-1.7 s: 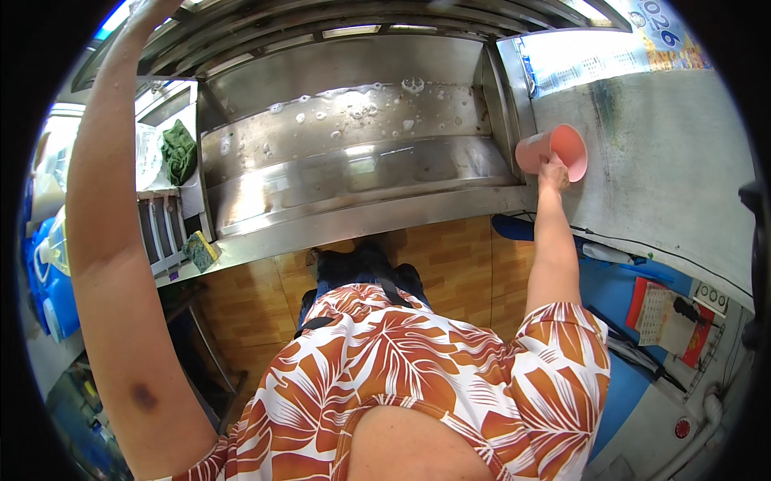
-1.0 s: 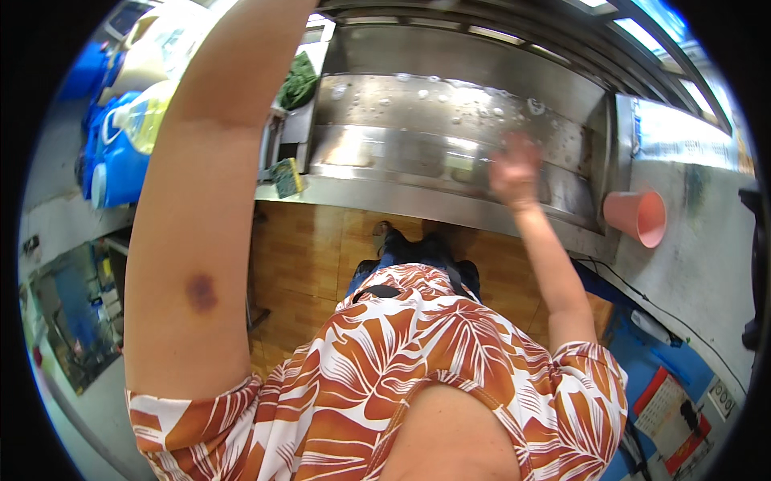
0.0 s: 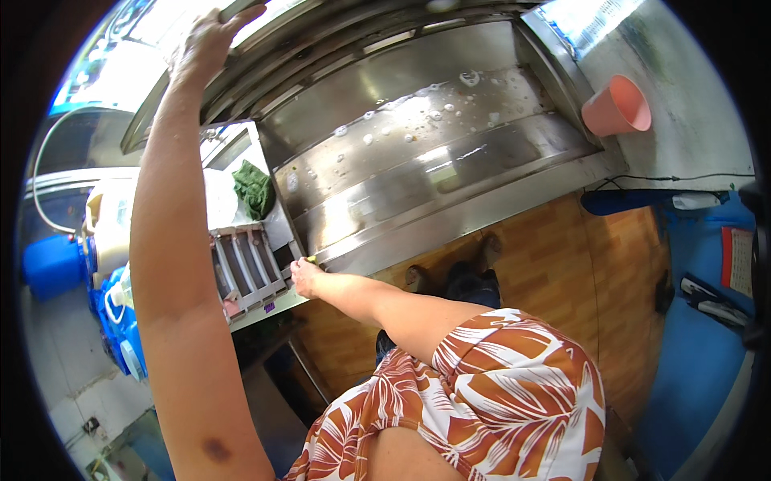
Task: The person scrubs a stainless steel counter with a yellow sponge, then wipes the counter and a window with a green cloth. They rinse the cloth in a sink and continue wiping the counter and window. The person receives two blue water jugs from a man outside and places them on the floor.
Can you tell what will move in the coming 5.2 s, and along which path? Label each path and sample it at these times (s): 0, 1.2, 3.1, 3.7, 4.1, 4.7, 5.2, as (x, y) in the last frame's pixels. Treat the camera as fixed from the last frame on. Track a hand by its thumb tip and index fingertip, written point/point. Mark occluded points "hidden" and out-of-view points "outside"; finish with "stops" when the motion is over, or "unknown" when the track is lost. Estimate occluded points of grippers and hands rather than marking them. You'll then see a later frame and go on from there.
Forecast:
yellow and green sponge: (308, 261) (524, 172) (404, 170) (319, 209) (319, 230) (311, 216) (459, 157)
slotted stainless steel counter lid: (313, 36) (335, 30) (337, 41) (303, 44) (297, 42) (297, 46) (324, 30)
left hand: (268, 11)/(228, 28) (185, 55)/(205, 31) (270, 0)/(233, 14) outside/(228, 10) outside/(226, 8) outside/(235, 2) outside/(231, 7)
right hand: (307, 289)/(307, 284) (530, 173)/(524, 172) (410, 174)/(409, 173) (330, 220)/(324, 221) (332, 234)/(326, 234) (320, 231)/(313, 232) (461, 167)/(456, 167)

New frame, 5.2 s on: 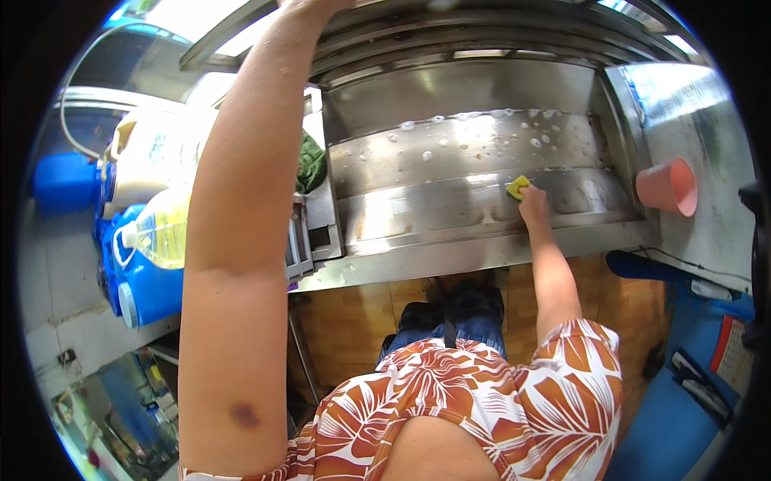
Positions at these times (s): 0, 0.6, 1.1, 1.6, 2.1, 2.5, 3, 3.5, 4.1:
yellow and green sponge: (518, 188) (507, 154) (575, 150) (375, 177) (590, 139) (486, 134) (409, 142) (584, 120) (333, 159)
slotted stainless steel counter lid: (452, 26) (479, 15) (495, 29) (483, 23) (492, 20) (487, 17) (486, 12) (481, 18) (459, 10)
right hand: (514, 196)/(509, 194) (507, 160)/(502, 151) (572, 154)/(572, 149) (384, 181)/(378, 172) (588, 150)/(588, 138) (482, 144)/(488, 133) (417, 150)/(412, 147) (583, 127)/(585, 125) (341, 161)/(340, 157)

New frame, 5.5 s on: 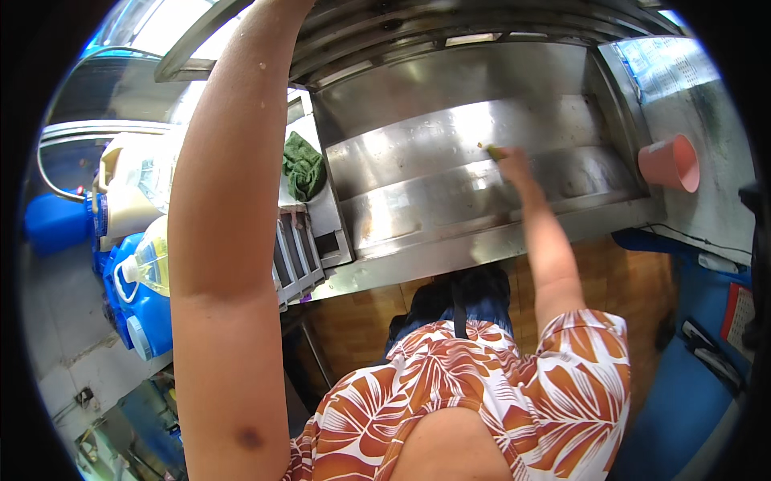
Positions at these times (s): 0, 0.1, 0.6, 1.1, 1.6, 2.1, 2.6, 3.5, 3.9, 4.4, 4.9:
yellow and green sponge: (495, 153) (535, 159) (369, 221) (393, 203) (547, 166) (601, 154) (451, 154) (513, 101) (363, 196) (398, 175) (386, 133)
slotted stainless steel counter lid: (434, 20) (434, 25) (427, 31) (453, 6) outside outside outside outside outside (425, 8) (416, 18)
right hand: (491, 160)/(489, 157) (529, 161)/(530, 163) (370, 229)/(362, 230) (394, 210)/(393, 209) (539, 171)/(540, 170) (593, 157)/(594, 157) (443, 161)/(443, 151) (504, 112)/(508, 106) (362, 199)/(360, 195) (404, 157)/(393, 140) (377, 132)/(391, 133)

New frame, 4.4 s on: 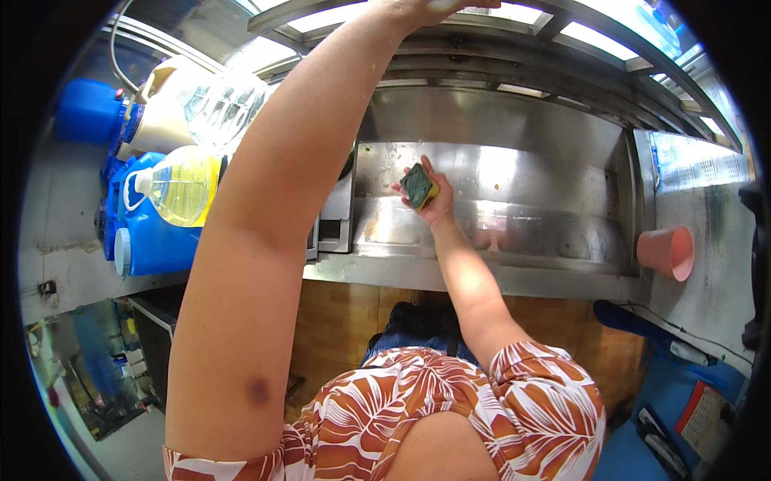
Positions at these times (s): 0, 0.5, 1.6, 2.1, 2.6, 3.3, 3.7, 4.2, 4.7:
yellow and green sponge: (418, 186) (421, 147) (334, 259) (332, 253) (337, 260) stops
slotted stainless steel counter lid: (494, 51) (484, 57) (481, 63) (495, 64) (480, 58) (463, 57) (521, 67) (555, 68) (560, 77)
left hand: (492, 1)/outside (495, 10)/(451, 1) (495, 7)/outside (495, 17)/outside (471, 34)/(439, 3) (489, 25)/(448, 7) (470, 34)/(436, 16) (449, 28)/(422, 16) (446, 50)/(423, 41)
right hand: (427, 174)/(422, 157) (410, 145)/(422, 150) (338, 274)/(329, 261) (328, 280)/(316, 261) (507, 188)/(528, 182) (363, 186)/(359, 181) (486, 197)/(486, 194) (652, 255)/(667, 247) (663, 268)/(666, 266)

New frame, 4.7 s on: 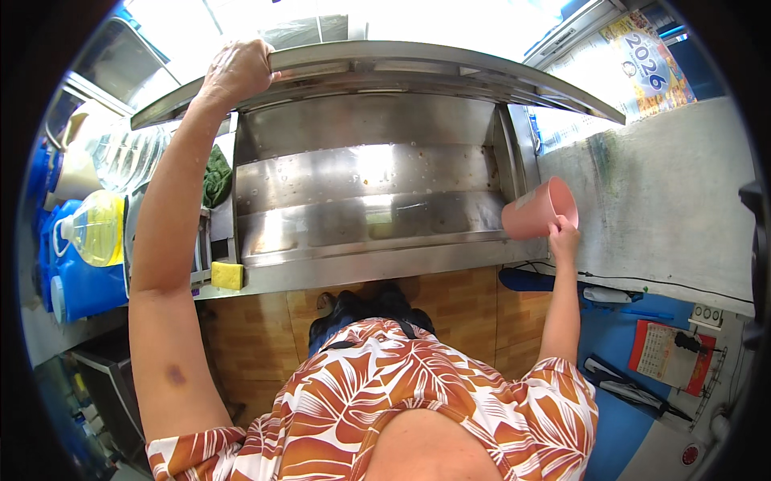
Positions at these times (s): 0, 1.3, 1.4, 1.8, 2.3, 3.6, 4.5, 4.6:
pink plastic cup: (540, 210) (451, 247) (468, 257) (511, 283) (509, 280) (484, 293) (434, 186) (399, 169)
slotted stainless steel counter lid: (385, 69) (365, 86) (368, 94) (365, 118) (360, 142) (385, 163) (353, 170) (347, 173)
left hand: (278, 72)/(260, 69) (269, 106)/(273, 103) (274, 116)/(276, 112) (275, 161)/(289, 152) (288, 209)/(304, 191) (334, 263)/(316, 251) (343, 271)/(322, 261) (344, 270)/(323, 260)
right hand: (550, 222)/(554, 219) (409, 218)/(428, 213) (426, 221)/(448, 222) (487, 236)/(486, 223) (490, 231)/(496, 215) (469, 253)/(475, 253) (442, 203)/(445, 201) (406, 193)/(407, 190)

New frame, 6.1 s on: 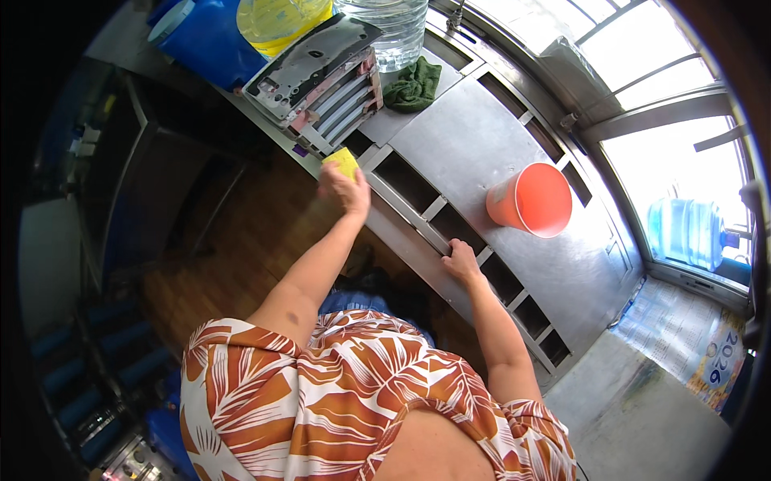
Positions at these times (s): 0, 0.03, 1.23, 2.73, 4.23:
yellow and green sponge: (342, 164) (341, 164) (360, 167) (394, 132) (457, 161)
green cloth: (412, 85) (412, 85) (412, 85) (524, 341) (592, 320)
left hand: (372, 176)/(350, 173) (352, 167)/(320, 164) (365, 173)/(357, 168) (397, 150)/(388, 117) (511, 268)/(532, 221)
right hand: (445, 257)/(449, 247) (445, 257)/(449, 247) (445, 177)/(444, 169) (506, 332)/(523, 335) (582, 299)/(592, 311)

